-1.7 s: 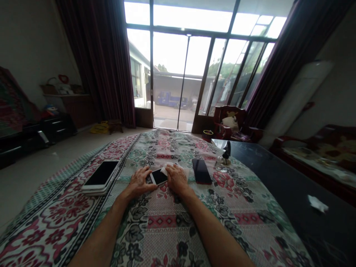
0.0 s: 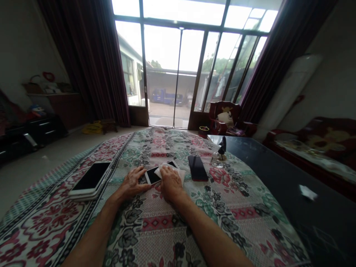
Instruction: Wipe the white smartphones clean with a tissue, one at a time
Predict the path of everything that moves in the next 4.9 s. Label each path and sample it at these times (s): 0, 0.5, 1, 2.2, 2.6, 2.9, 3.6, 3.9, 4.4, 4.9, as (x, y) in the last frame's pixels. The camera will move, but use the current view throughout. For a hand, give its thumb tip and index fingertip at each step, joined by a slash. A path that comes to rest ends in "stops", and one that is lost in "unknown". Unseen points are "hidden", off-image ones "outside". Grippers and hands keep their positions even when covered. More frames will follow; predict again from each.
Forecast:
white tissue: (169, 171) (166, 167) (163, 168) (161, 172) (165, 168) (162, 169) (186, 170) (164, 170) (164, 168) (161, 172)
right hand: (162, 179)/(159, 169) (165, 176)/(162, 167) (163, 174)/(159, 170) (155, 180)/(149, 177) (166, 172)/(161, 167) (158, 177)/(152, 173) (169, 169)/(165, 164) (157, 178)/(151, 172) (165, 172)/(160, 168) (154, 182)/(148, 177)

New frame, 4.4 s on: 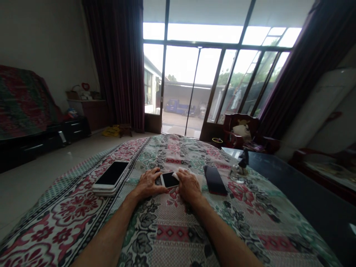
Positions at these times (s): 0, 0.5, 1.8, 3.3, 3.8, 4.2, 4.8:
white tissue: (179, 175) (177, 178) (194, 178) (178, 183) (183, 180) (191, 183) (206, 188)
right hand: (180, 179)/(174, 174) (169, 188)/(163, 182) (181, 178)/(178, 174) (183, 184)/(176, 186) (168, 189)/(162, 186) (178, 186)/(172, 184) (187, 182)/(183, 178)

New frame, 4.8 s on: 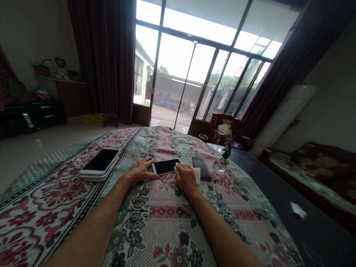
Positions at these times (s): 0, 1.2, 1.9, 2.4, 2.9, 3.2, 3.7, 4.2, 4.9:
white tissue: (195, 174) (180, 167) (190, 166) (190, 166) (177, 167) (188, 170) (196, 174) (179, 171) (182, 169)
right hand: (177, 169)/(174, 166) (164, 170)/(160, 169) (173, 163)/(170, 161) (172, 165)/(169, 162) (161, 172)/(155, 169) (173, 173)/(168, 167) (179, 172)/(176, 166) (164, 177)/(158, 172) (166, 173)/(161, 169)

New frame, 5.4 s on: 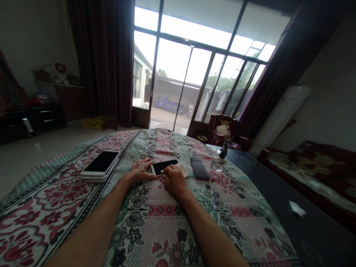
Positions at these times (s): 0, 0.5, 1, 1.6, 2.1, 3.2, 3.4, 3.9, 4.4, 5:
white tissue: (181, 169) (170, 168) (164, 166) (169, 164) (168, 161) (162, 165) (161, 167) (167, 166) (178, 164) (179, 165)
right hand: (167, 175)/(163, 175) (168, 173)/(166, 171) (160, 171)/(156, 170) (170, 167)/(167, 164) (169, 166)/(169, 165) (159, 174)/(153, 170) (159, 176)/(155, 173) (169, 168)/(167, 171) (167, 167)/(164, 163) (167, 168)/(164, 168)

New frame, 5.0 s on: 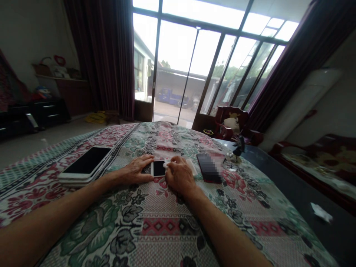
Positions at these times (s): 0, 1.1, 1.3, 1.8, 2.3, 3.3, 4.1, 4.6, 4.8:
white tissue: (184, 165) (178, 162) (191, 163) (177, 162) (181, 165) (197, 166) (179, 164) (190, 167) (178, 166)
right hand: (168, 168)/(165, 168) (165, 167)/(162, 168) (176, 163)/(173, 164) (162, 168)/(161, 167) (163, 167)/(163, 168) (183, 163)/(183, 168) (168, 169)/(165, 170) (177, 165)/(177, 166) (165, 169)/(164, 168)

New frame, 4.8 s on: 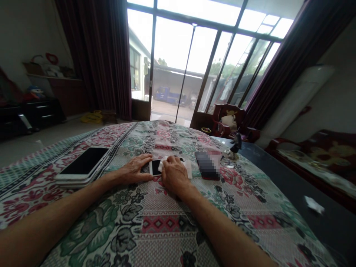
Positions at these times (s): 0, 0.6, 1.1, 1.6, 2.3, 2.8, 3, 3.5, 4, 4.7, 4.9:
white tissue: (176, 165) (174, 163) (189, 165) (160, 168) (160, 166) (166, 168) (176, 167) (180, 165) (181, 161) (169, 167) (169, 162)
right hand: (164, 168)/(163, 167) (161, 169)/(158, 167) (177, 161)/(178, 165) (155, 172)/(152, 174) (158, 171)/(153, 167) (164, 172)/(159, 164) (175, 170)/(169, 163) (179, 168)/(174, 161) (179, 162)/(175, 156) (169, 171)/(164, 163) (169, 164)/(164, 158)

